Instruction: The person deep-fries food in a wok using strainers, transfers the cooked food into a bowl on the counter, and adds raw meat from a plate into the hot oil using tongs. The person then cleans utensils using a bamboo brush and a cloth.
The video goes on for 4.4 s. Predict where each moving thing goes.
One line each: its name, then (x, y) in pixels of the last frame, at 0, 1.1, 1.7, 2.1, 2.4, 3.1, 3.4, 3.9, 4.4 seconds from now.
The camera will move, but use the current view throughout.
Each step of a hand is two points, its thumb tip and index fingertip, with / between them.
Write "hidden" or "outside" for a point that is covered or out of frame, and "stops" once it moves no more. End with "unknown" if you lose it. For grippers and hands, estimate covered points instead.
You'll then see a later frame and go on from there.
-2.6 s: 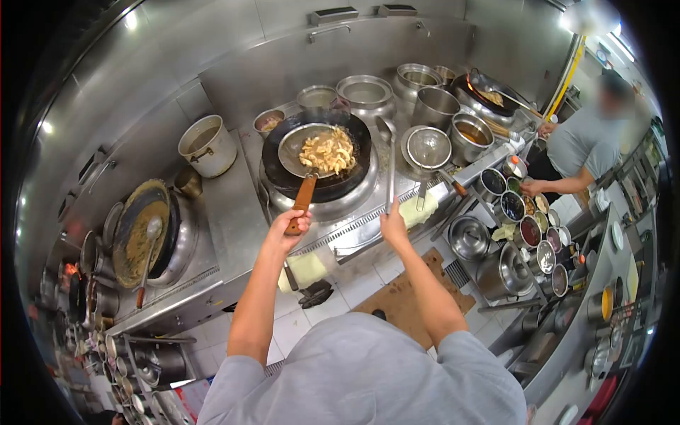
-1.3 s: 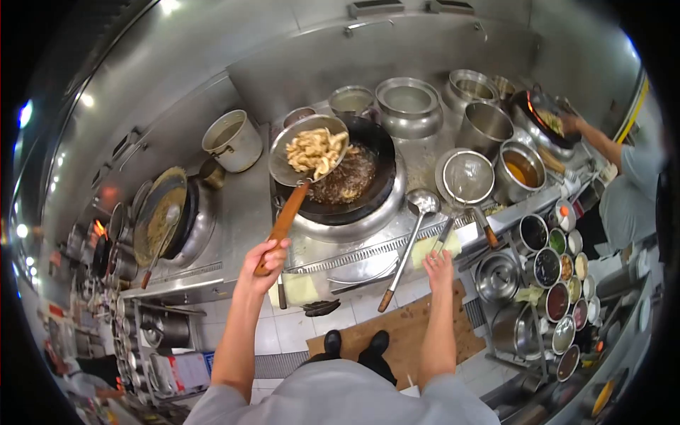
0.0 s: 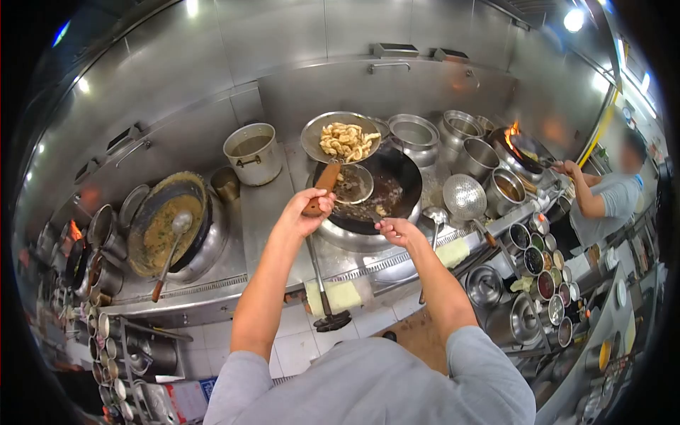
large mesh strainer with wooden handle: (335, 157) (334, 166) (346, 182) (381, 181) (378, 173) (354, 149) (345, 146) (338, 148) (339, 148)
small fine-mesh skimmer: (357, 193) (384, 201) (411, 153) (415, 151) (454, 138) (420, 146) (390, 176) (395, 157) (395, 188)
batch of fried food pieces: (347, 141) (346, 148) (356, 165) (391, 164) (390, 155) (365, 133) (356, 130) (350, 130) (351, 131)
left hand: (324, 189)/(330, 192) (323, 199)/(329, 200) (340, 217)/(338, 213) (367, 220)/(369, 213) (364, 221)/(364, 213) (341, 189)/(341, 182) (331, 185)/(333, 178) (322, 187)/(326, 180) (321, 188)/(326, 181)
right hand: (382, 219)/(380, 221) (425, 226)/(421, 223) (440, 201)/(437, 195) (434, 190)/(434, 184) (460, 183)/(463, 172) (449, 190)/(447, 180) (407, 211)/(407, 204) (418, 199)/(419, 191) (429, 219)/(428, 218)

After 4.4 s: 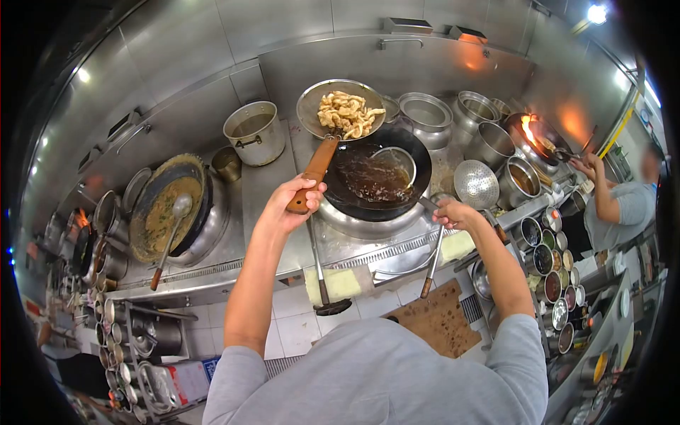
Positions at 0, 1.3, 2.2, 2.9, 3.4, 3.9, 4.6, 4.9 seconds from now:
large mesh strainer with wooden handle: (334, 134) (330, 137) (374, 144) (385, 165) (359, 183) (376, 186) (570, 385) (582, 424)
long steel ladle: (438, 246) (438, 246) (438, 246) (438, 246) (461, 227) (432, 210) (532, 384) outside
small fine-mesh skimmer: (401, 175) (398, 187) (447, 161) (502, 138) stops
batch of fried food pieces: (347, 114) (344, 116) (383, 126) (387, 147) (370, 161) (396, 164) (585, 367) (591, 406)
left hand: (311, 179)/(319, 171) (313, 182)/(319, 172) (346, 201)/(349, 191) (367, 230)/(367, 217) (333, 239)/(340, 225) (341, 238)/(347, 228) (517, 417)/(525, 406) outside
right hand: (436, 211)/(435, 209) (444, 207)/(445, 207) (479, 191)/(479, 182) (466, 245)/(462, 249) (452, 275)/(452, 274) (423, 252)/(425, 249) (528, 421)/(527, 418) outside

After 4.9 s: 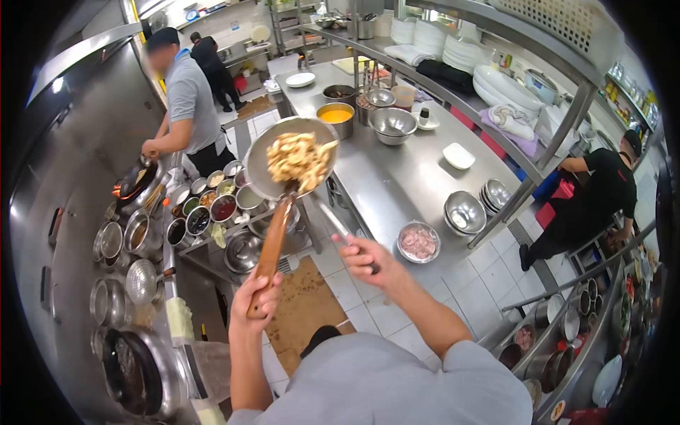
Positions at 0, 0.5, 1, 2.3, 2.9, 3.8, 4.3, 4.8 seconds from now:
large mesh strainer with wooden handle: (289, 189) (359, 108) (365, 90) (190, 188) hidden (88, 391) (99, 402) (91, 351)
long steel ladle: (331, 219) (400, 128) (395, 104) (281, 168) (64, 304) (128, 360) (112, 360) (86, 300)
batch of fried food pieces: (299, 159) (381, 104) (389, 104) (387, 125) stops
left hand: (261, 277)/(269, 259) (345, 142)/(349, 138) (350, 140)/(351, 123) (214, 267)/(209, 252) (91, 384)/(81, 380) (120, 408)/(116, 413) (130, 411)/(126, 417) (115, 381)/(112, 375)
right hand: (351, 236)/(342, 238) (404, 142)/(403, 145) (387, 120)/(389, 124) (302, 223)/(297, 211) (77, 320)/(69, 306) (126, 357)/(129, 357) (99, 345)/(102, 349) (71, 292)/(73, 292)

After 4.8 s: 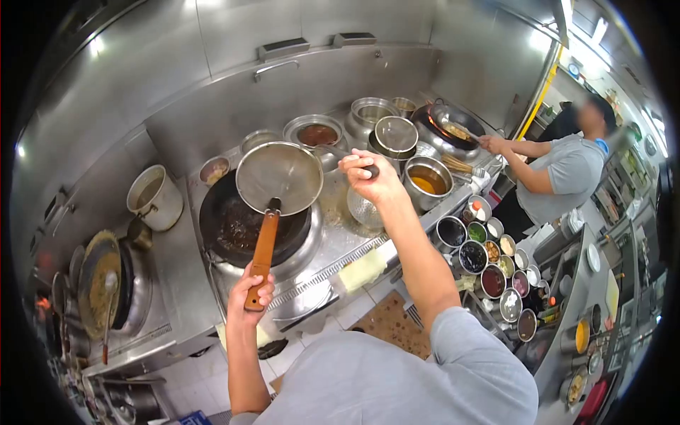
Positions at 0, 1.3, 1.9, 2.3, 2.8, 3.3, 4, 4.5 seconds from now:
large mesh strainer with wooden handle: (274, 206) (224, 203) (221, 218) (203, 211) (203, 220) (181, 235) (202, 228) (283, 178)
long steel ladle: (342, 161) (444, 191) (447, 158) (373, 136) (276, 221) (287, 239) (314, 180) (444, 195)
left hand: (258, 276)/(259, 256) (262, 280)/(237, 261) (248, 295)/(227, 274) (225, 298)/(206, 273) (204, 313)/(190, 286) (193, 331)/(178, 304) (218, 321)/(201, 295) (276, 254)/(273, 231)
right hand: (356, 147)/(360, 154) (461, 192)/(462, 195) (464, 160)/(465, 165) (395, 141)/(396, 147) (272, 228)/(271, 233) (280, 281)/(284, 270) (326, 234)/(332, 206) (444, 213)/(446, 209)

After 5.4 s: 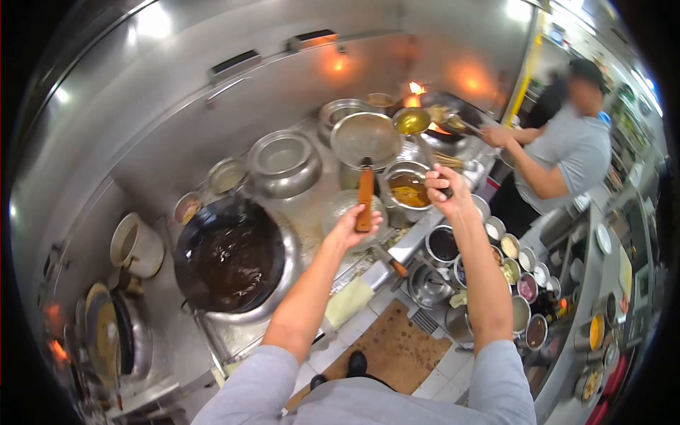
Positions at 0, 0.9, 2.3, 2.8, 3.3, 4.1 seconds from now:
long steel ladle: (425, 149) (257, 261) (321, 316) stops
steel plate of raw meat: hidden hidden hidden outside outside (433, 412)
left hand: (363, 203)/(372, 203) (232, 406)/(233, 406) outside outside outside (420, 418)/(422, 414)
right hand: (437, 162)/(439, 170) (264, 324)/(271, 298) outside outside (360, 424)/(361, 415) outside/(454, 422)

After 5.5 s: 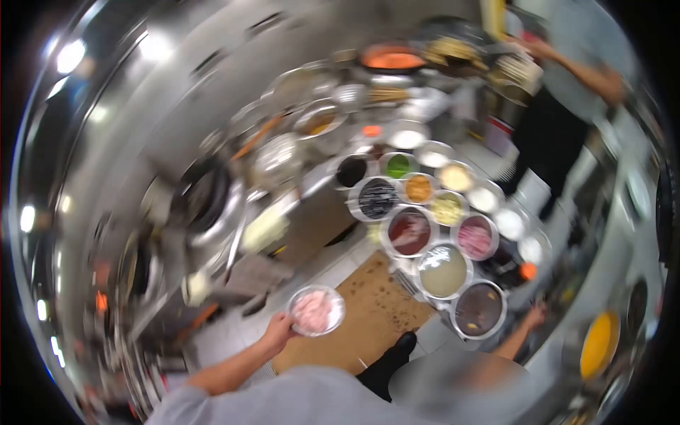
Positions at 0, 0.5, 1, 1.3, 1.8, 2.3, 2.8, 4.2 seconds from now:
steel plate of raw meat: (316, 310) (193, 356) (155, 350) (134, 316) (126, 271) (134, 265) (145, 278) (141, 274)
long metal tongs: hidden (380, 404) (209, 300) (106, 203) (111, 252) (113, 252) (153, 221) (152, 200)
piece of raw meat: hidden hidden hidden hidden hidden (110, 257) (148, 226) (154, 216)
left hand: (293, 316)/(297, 315) (185, 365)/(187, 363) (152, 358)/(153, 357) (130, 325)/(132, 322) (124, 278)/(125, 279) (133, 270)/(133, 273) (141, 283)/(142, 285) (137, 279)/(139, 280)
right hand: (540, 303)/(544, 304) (390, 389)/(402, 389) (211, 308)/(214, 307) (115, 229)/(115, 202) (114, 251)/(109, 241) (113, 257)/(111, 248) (153, 224)/(155, 216) (155, 207)/(156, 196)

